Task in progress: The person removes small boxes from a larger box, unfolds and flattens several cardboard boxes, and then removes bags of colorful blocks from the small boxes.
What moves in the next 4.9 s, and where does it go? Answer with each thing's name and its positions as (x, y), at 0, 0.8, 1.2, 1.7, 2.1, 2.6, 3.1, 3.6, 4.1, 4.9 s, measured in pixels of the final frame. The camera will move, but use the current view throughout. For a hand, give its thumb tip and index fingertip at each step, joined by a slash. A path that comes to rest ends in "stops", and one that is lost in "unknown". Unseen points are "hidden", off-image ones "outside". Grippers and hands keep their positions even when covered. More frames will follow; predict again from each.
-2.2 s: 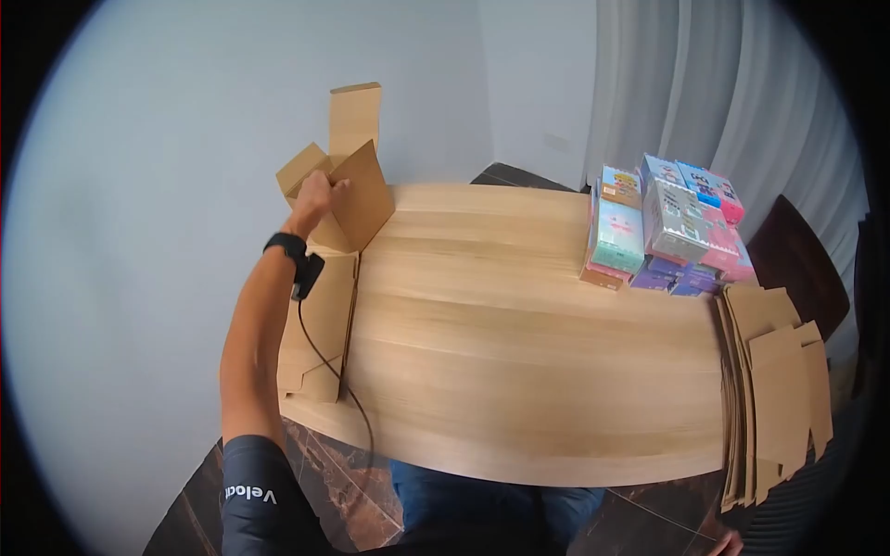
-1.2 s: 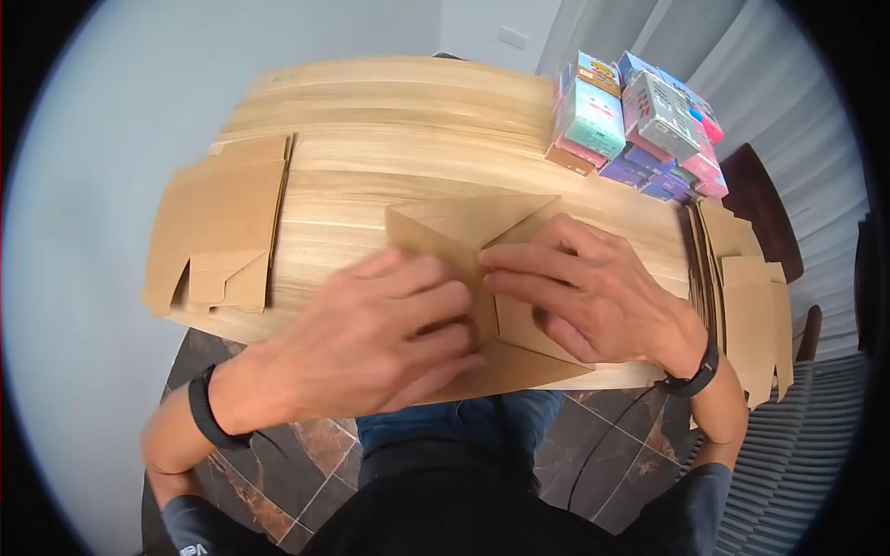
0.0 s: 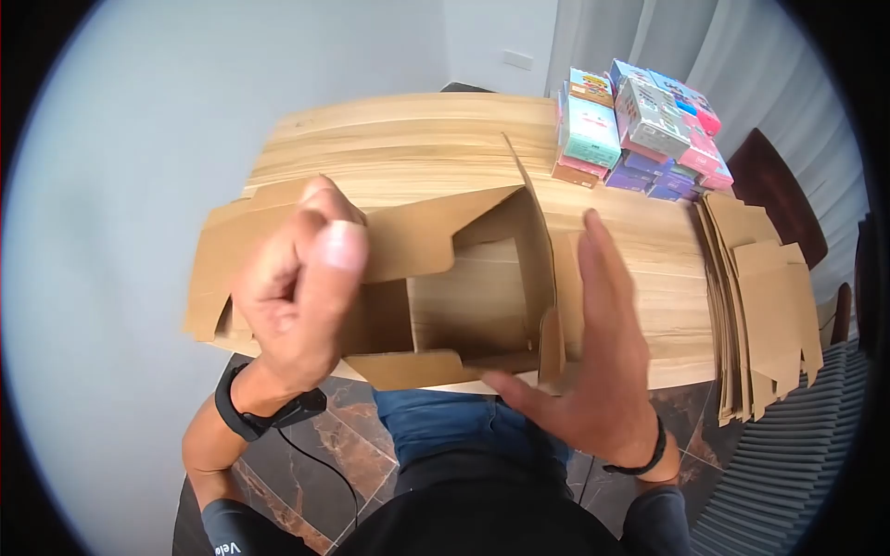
brown cardboard box: (452, 285) (570, 254) (472, 300) (491, 317) (645, 306) (783, 315) (776, 304) stops
brown cardboard box: (222, 264) (222, 264) (222, 264) (222, 264) (222, 264) (222, 264) (222, 264) (257, 256) (260, 259) (399, 212)
left hand: (349, 263)/(345, 287) (452, 470)/(496, 431) (444, 553)/(434, 429) (487, 464)/(515, 385) (535, 470)/(582, 454) (521, 406)/(551, 379) (518, 407)/(550, 377) (251, 311)/(220, 287) (234, 283)/(216, 280) (274, 209)/(307, 175)
right hand: (503, 350)/(575, 229) (548, 384)/(524, 345) (487, 372)/(493, 352) (498, 415)/(498, 370) (663, 409)/(642, 381) (803, 356)/(804, 345) (799, 399)/(794, 386) (597, 375)/(598, 351) (319, 271)/(328, 263) (567, 269)/(576, 233)

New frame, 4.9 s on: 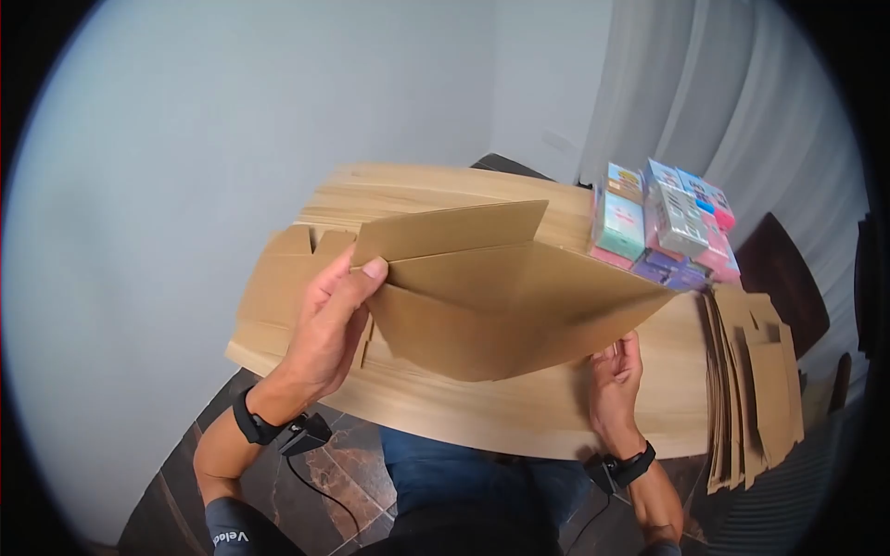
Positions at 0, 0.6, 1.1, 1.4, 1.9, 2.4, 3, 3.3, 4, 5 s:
brown cardboard box: (501, 299) (523, 306) (534, 313) (554, 322) (609, 352) (684, 413) (802, 382) (762, 384) (770, 373) (770, 373)
brown cardboard box: (281, 292) (281, 292) (281, 292) (281, 292) (281, 292) (281, 292) (281, 292) (281, 292) (281, 292) (479, 355)
left hand: (378, 268)/(404, 243) (443, 272)/(452, 246) (420, 260)/(433, 241) (417, 269)/(437, 243) (627, 429)/(647, 347) (611, 396)/(616, 347) (800, 334)/(801, 315) (743, 365)/(742, 337) (433, 301)/(409, 254) (325, 374)/(333, 360)
right hand: (590, 351)/(601, 320) (586, 359)/(602, 321) (667, 388)/(665, 353) (680, 365)/(704, 335) (678, 357)/(632, 328) (759, 456)/(727, 405) (830, 426)/(835, 428) (790, 425)/(792, 425) (797, 441)/(815, 412) (592, 295)/(668, 196)

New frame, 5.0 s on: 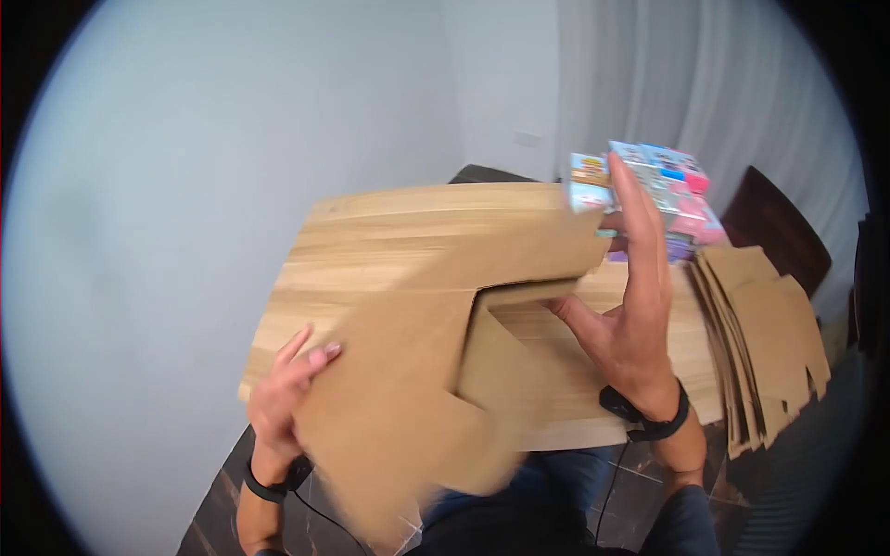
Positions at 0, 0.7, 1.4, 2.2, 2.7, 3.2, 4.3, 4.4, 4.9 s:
brown cardboard box: (438, 354) (490, 342) (828, 301) (777, 338) (776, 333) stops
left hand: (318, 391)/(320, 376) (460, 481)/(448, 478) (551, 427)/(572, 399) (747, 366)/(749, 351) (749, 351)/(750, 321) (761, 376)/(771, 352) (462, 415)/(471, 411) (450, 400)/(460, 396) (440, 448)/(452, 445)
right hand: (544, 285)/(587, 176) (588, 337)/(561, 328) (838, 352)/(840, 323) (779, 412)/(781, 371) (790, 391)/(786, 383) (810, 319)/(813, 303) (584, 361)/(581, 328) stops

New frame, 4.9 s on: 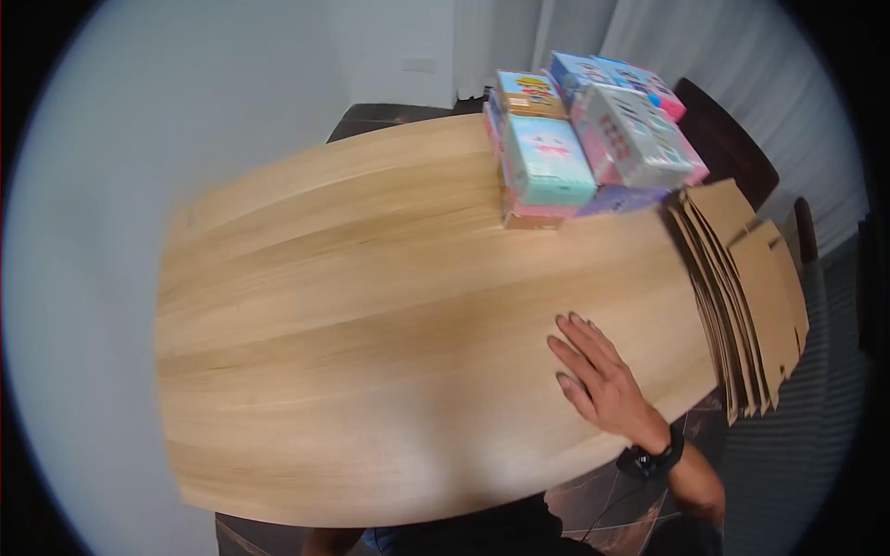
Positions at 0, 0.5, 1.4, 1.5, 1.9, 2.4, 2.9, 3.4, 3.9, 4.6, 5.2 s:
small gray and blue toy box: (633, 136) (630, 133) (405, 320) (393, 320) (377, 328) (367, 333) (341, 314) (341, 322) (218, 297) (281, 333) (290, 334)
bag of red, orange and white blocks: hidden hidden (403, 307) (400, 303) (388, 303) (373, 304) (358, 304) (384, 286) (411, 267) stops
left hand: (410, 493)/(422, 482) outside/(395, 533) (351, 303)/(382, 275) (323, 281)/(369, 266) (324, 307)/(342, 246) (407, 359)/(323, 289) (355, 349)/(290, 295) (337, 359)/(310, 309) (270, 334)/(193, 285) (243, 329)/(313, 292) (262, 350)/(333, 305)
right hand: (563, 382)/(555, 342) (632, 154)/(676, 103) (414, 310)/(419, 247) (413, 300)/(408, 241) (390, 344)/(382, 276) (378, 377)/(363, 265) (396, 308)/(394, 288) (391, 337)/(363, 318) (434, 242)/(435, 225) (364, 375)/(339, 366) (363, 358)/(359, 330)

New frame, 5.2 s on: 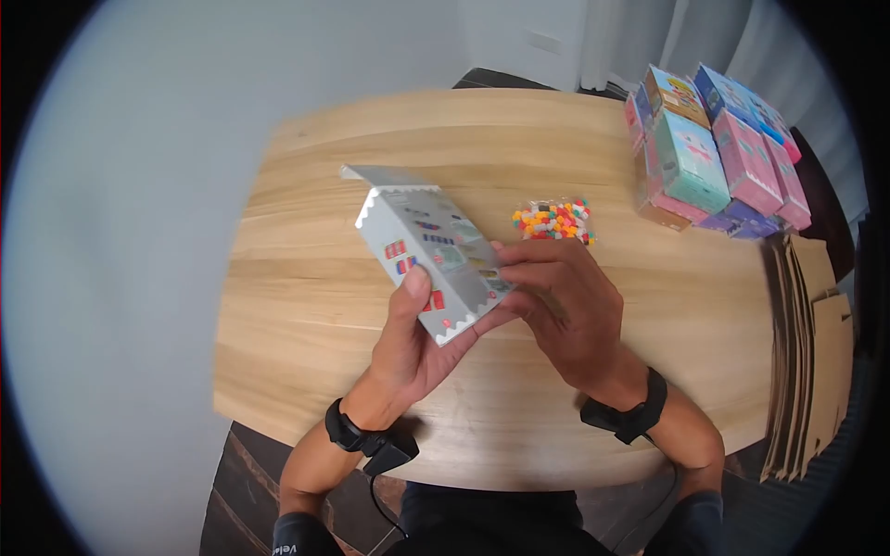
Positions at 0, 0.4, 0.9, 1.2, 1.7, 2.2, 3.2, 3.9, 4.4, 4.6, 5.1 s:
small gray and blue toy box: (431, 254) (283, 159) (284, 139) (282, 142) stops
small teal toy box: (687, 163) (687, 163) (687, 163) (687, 163) (692, 149) (540, 191) (529, 274) (531, 262) (517, 228) (533, 248) (315, 194)
bag of yellow, black and red blocks: hidden hidden hidden hidden hidden hidden hidden hidden (540, 236) (552, 231) (576, 222)
left hand: (403, 260)/(473, 239) (298, 181)/(249, 160) (298, 153)/(261, 140) (299, 158)/(249, 146) (559, 300)/(533, 195) (482, 228)/(552, 199) (494, 339)/(509, 288) (508, 288)/(536, 195) (512, 267)/(514, 169) (515, 271)/(542, 186) (335, 224)/(276, 162)
right hand: (499, 302)/(510, 269) (474, 333)/(475, 323) (479, 328)/(478, 324) (478, 322)/(477, 317) (661, 195)/(695, 141) (560, 309)/(553, 268) (601, 279)/(606, 182) (562, 259)/(553, 199) (603, 250)/(591, 222) (580, 271)/(585, 246) (609, 209)/(612, 210)

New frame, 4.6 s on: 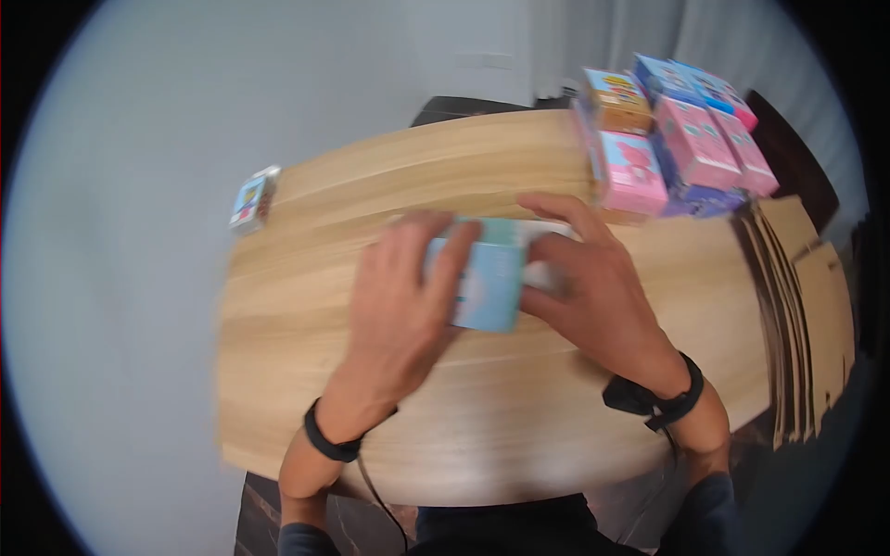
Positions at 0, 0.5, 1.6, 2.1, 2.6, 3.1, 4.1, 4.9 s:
small teal toy box: (480, 275) (289, 252) (300, 189) (284, 185) (276, 196) stops
small pink toy box: (697, 143) (697, 143) (697, 143) (697, 143) (697, 143) (692, 139) (442, 303) (411, 279)
bag of yellow, black and red blocks: (500, 255) (529, 240) (504, 219) stops
left hand: (468, 298)/(471, 222) (311, 276)/(250, 227) (312, 204)/(282, 187) (294, 202)/(271, 185) (363, 248)/(342, 204) (458, 304)/(452, 270) (450, 344)/(388, 259) (425, 320)/(343, 242)
right hand: (525, 289)/(525, 266) (554, 223)/(559, 223) (474, 342)/(469, 339) (473, 339)/(466, 335) (480, 328)/(474, 322) (683, 165)/(707, 121) (463, 310)/(456, 228) (591, 159)/(586, 157)

